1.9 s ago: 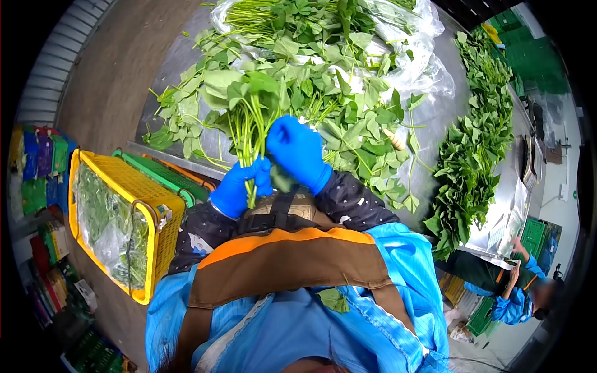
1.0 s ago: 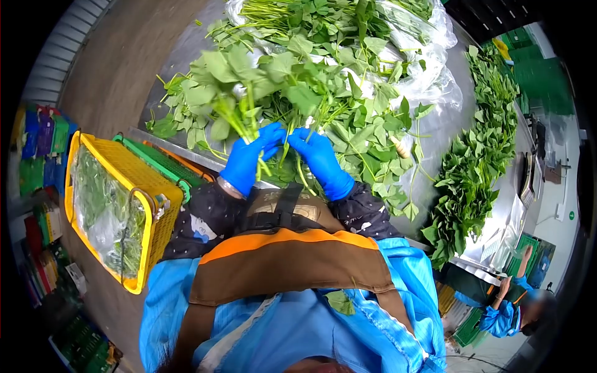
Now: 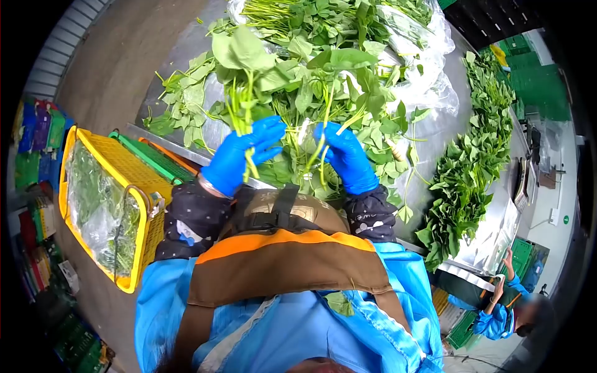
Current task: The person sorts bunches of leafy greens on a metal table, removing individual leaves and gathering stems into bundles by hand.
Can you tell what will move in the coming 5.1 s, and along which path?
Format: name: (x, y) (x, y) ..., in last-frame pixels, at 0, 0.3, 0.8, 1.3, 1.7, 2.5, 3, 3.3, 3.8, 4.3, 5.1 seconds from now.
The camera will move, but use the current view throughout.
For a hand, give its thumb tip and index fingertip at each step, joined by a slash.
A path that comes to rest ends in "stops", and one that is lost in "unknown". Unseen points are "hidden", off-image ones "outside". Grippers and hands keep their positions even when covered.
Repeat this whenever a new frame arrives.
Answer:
bunch of leafy green stems: (243, 93) (271, 113) (247, 133) (211, 121) (200, 118) (227, 106) (207, 107) (229, 93) (212, 100) (228, 91) (232, 106)
leafy green sprigs: (336, 103) (301, 122) hidden hidden hidden hidden hidden hidden hidden hidden hidden
leafy green sprig: hidden hidden hidden hidden (279, 125) (284, 95) (347, 102) hidden hidden hidden hidden
leafy green sprig: hidden hidden hidden hidden hidden hidden hidden (299, 84) (319, 84) (328, 73) (266, 112)
left hand: (260, 127)/(275, 119) (287, 158)/(294, 158) (253, 169)/(260, 167) (228, 144)/(244, 141) (230, 133)/(241, 125) (270, 131)/(278, 126) (257, 125)/(264, 121) (269, 133)/(269, 128) (251, 128)/(257, 122) (262, 122)/(269, 116) (268, 135)/(275, 135)
right hand: (327, 134)/(316, 130) (282, 149)/(277, 140) (311, 163)/(309, 156) (289, 138)/(299, 138) (286, 144)/(295, 139) (299, 140)/(293, 136) (344, 127)/(340, 114) (349, 121)/(357, 105) (335, 86)/(335, 77) (332, 77)/(321, 74) (282, 143)/(280, 139)

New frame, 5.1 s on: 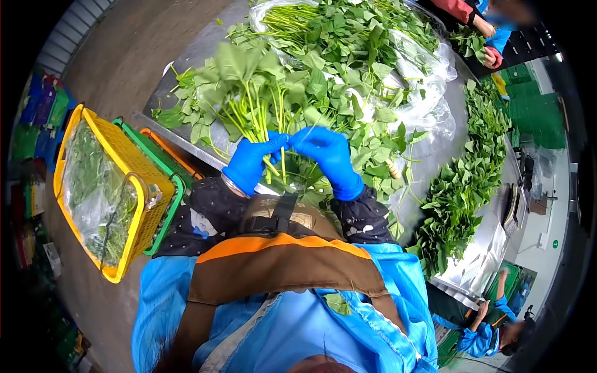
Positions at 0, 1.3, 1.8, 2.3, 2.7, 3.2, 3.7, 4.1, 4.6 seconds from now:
bunch of leafy green stems: (250, 107) (189, 104) (223, 106) (248, 107) (250, 103) (235, 92) (239, 101) (204, 100) (221, 103)
leafy green sprigs: hidden (290, 115) (304, 103) (299, 108) (324, 109) (323, 96) (318, 147) hidden hidden
leafy green sprig: hidden hidden hidden hidden hidden hidden hidden (284, 121) (298, 109)
left hand: (282, 139)/(287, 141) (221, 117)/(230, 112) (263, 128)/(267, 124) (289, 143)/(289, 137) (287, 145)/(286, 142) (264, 122)/(277, 115) (258, 132)/(266, 128) (236, 119)/(242, 112) (261, 124)/(265, 120)
right hand: (295, 147)/(293, 144) (281, 131)/(281, 133) (312, 119)/(307, 119) (298, 129)/(295, 125) (329, 120)/(324, 117) (321, 124)/(320, 122) (305, 134)/(301, 126) (276, 143)/(286, 147) (304, 143)/(304, 146)

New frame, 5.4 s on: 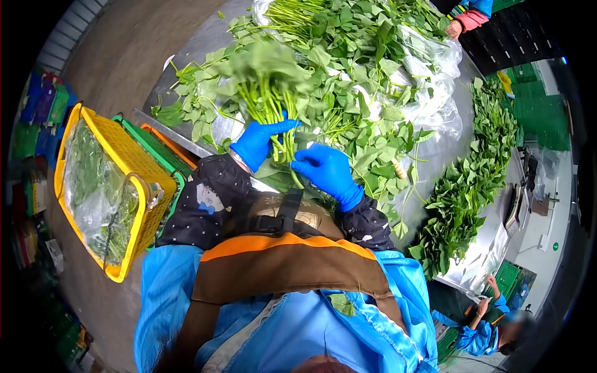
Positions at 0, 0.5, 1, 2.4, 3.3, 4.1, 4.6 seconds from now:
bunch of leafy green stems: (267, 95) (264, 99) (210, 83) (237, 92) (258, 139) (220, 112) (245, 101)
green leaf with stalk: hidden (314, 111) (318, 198) hidden hidden hidden hidden
left hand: (290, 123)/(293, 116) (296, 130)/(298, 118) (242, 92)/(248, 84) (271, 118)/(276, 109) (278, 179)/(286, 172) (250, 138)/(256, 131) (280, 133)/(286, 130)
right hand: (296, 166)/(299, 159) (314, 124)/(303, 128) (334, 206)/(328, 196) (301, 165)/(292, 172) (321, 156)/(316, 150) (317, 129)/(327, 133) (349, 120)/(341, 120)

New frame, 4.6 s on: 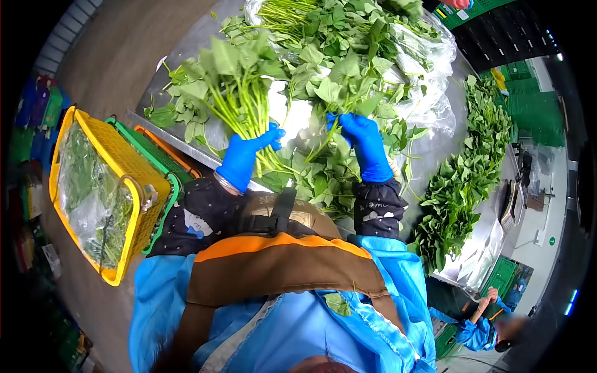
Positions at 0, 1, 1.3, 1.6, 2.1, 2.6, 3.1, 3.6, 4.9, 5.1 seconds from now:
bunch of leafy green stems: (238, 101) (265, 91) (294, 106) (240, 84) (257, 109) (207, 94) (250, 101) (295, 110) (225, 72) (248, 81)
leafy green sprig: (341, 110) (345, 107) (335, 110) (346, 110) (296, 108) hidden hidden hidden hidden hidden
leafy green sprig: hidden hidden hidden hidden hidden (333, 108) (323, 122) (311, 139) hidden hidden
left hand: (273, 132)/(279, 129) (293, 133)/(296, 121) (311, 151)/(312, 148) (267, 124)/(267, 119) (276, 136)/(285, 129) (230, 111)/(240, 100) (279, 131)/(283, 128) (308, 145)/(311, 139) (262, 93)/(265, 85) (276, 104)/(279, 97)
right hand: (342, 118)/(334, 119) (352, 109)/(341, 106) (346, 113)/(336, 101) (354, 110)/(342, 106) (284, 116)/(284, 121) (315, 121)/(328, 129) (337, 113)/(326, 117) (313, 158)/(320, 149) (356, 191)/(354, 184) (356, 158)/(365, 134)

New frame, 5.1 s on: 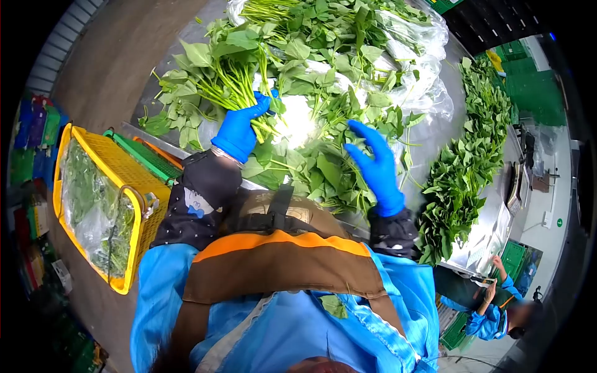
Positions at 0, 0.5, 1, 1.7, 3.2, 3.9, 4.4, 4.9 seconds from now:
bunch of leafy green stems: (231, 82) (221, 99) (184, 98) (215, 82) (197, 94) (213, 102) (190, 93) (211, 93)
leafy green sprig: hidden hidden (283, 71) (254, 81) hidden hidden hidden hidden
leafy green sprig: hidden hidden hidden hidden hidden (333, 120) (289, 65) hidden
left hand: (261, 102)/(265, 94) (237, 133)/(249, 119) (211, 120)/(218, 110) (241, 115)/(245, 104) (216, 120)/(224, 109) (231, 133)/(237, 116) (222, 114)/(226, 104) (243, 125)/(249, 115)
right hand: (347, 150)/(355, 124) (264, 148)/(268, 153) (273, 100)/(273, 102) (250, 119)/(251, 118) (315, 150)/(314, 134) (327, 124)/(330, 134) (279, 105)/(274, 105) (269, 105)/(266, 109)

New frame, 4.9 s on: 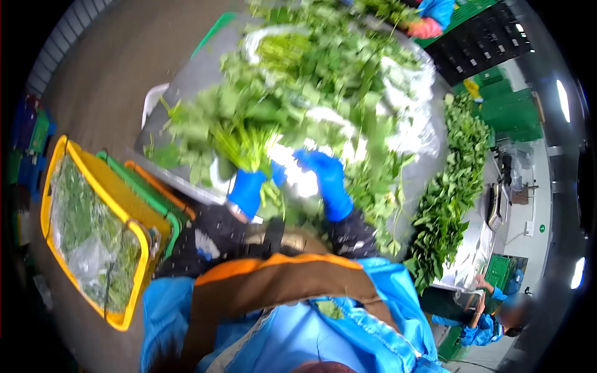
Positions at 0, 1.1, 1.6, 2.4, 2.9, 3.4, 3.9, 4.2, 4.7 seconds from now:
bunch of leafy green stems: (239, 135) (247, 124) (213, 127) (256, 172) (255, 174) (276, 191) (289, 188) (340, 170) (337, 170)
leafy green sprig: hidden (303, 127) (366, 135) hidden hidden hidden hidden hidden hidden
leafy green sprig: hidden hidden hidden hidden hidden (379, 172) (382, 165) (400, 173) (362, 169)
left hand: (271, 171)/(275, 161) (282, 168)/(278, 160) (240, 162)/(236, 156) (279, 210)/(279, 197) (274, 209)/(275, 202) (298, 223)/(298, 218) (316, 216)/(315, 207) (363, 203)/(355, 197) (361, 206)/(353, 195)
right hand: (303, 156)/(297, 158) (289, 161)/(283, 161) (349, 144)/(341, 143) (369, 188)/(366, 184) (405, 174)/(400, 155) (372, 188)/(369, 182) (363, 183)/(357, 188) (380, 213)/(369, 214) (354, 211)/(348, 211)

